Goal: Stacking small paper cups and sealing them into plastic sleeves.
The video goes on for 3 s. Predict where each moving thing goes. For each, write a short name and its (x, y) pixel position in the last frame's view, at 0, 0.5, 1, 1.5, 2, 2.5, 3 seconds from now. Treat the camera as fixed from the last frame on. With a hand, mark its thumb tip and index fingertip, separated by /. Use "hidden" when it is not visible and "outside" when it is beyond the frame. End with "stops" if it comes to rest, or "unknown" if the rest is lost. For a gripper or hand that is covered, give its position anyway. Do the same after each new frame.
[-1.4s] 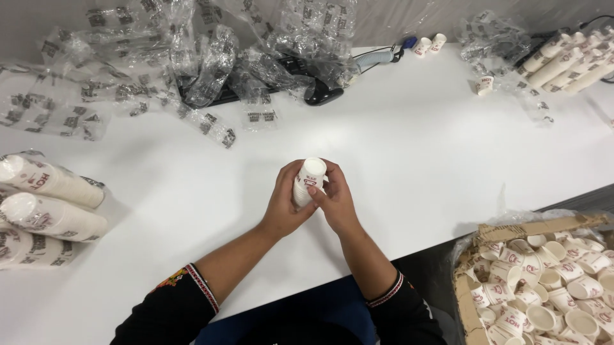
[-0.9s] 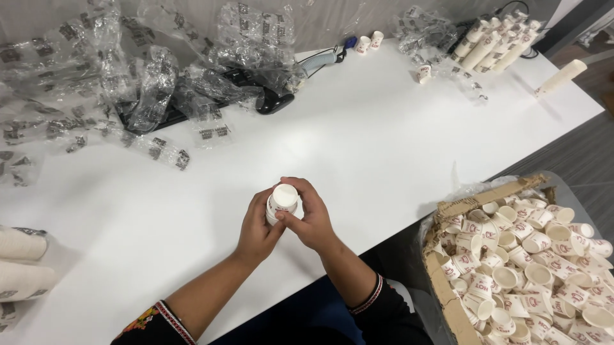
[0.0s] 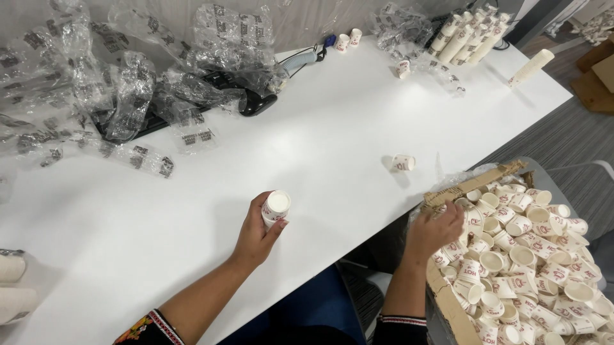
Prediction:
stack of white paper cups: (275, 209) (275, 210) (278, 208) (263, 218) (267, 220) (262, 226) (262, 226)
white paper cup with red print: (403, 164) (402, 143) (309, 171) (272, 202) (274, 208) (271, 210) hidden
clear printed plastic sleeve: (139, 158) (139, 158) (139, 158) (139, 158) (146, 161) (235, 178) (231, 208)
left hand: (285, 219)/(273, 195) (284, 222)/(272, 196) (288, 221)/(275, 193) (235, 207)/(220, 185) (179, 176)/(176, 168) (126, 179)/(130, 173) (191, 164)/(209, 145)
right hand: (430, 211)/(447, 202) (383, 150)/(391, 142) (300, 184)/(314, 155) (254, 234)/(276, 193) (257, 239)/(265, 209) (309, 208)/(326, 170) (308, 191)/(302, 185)

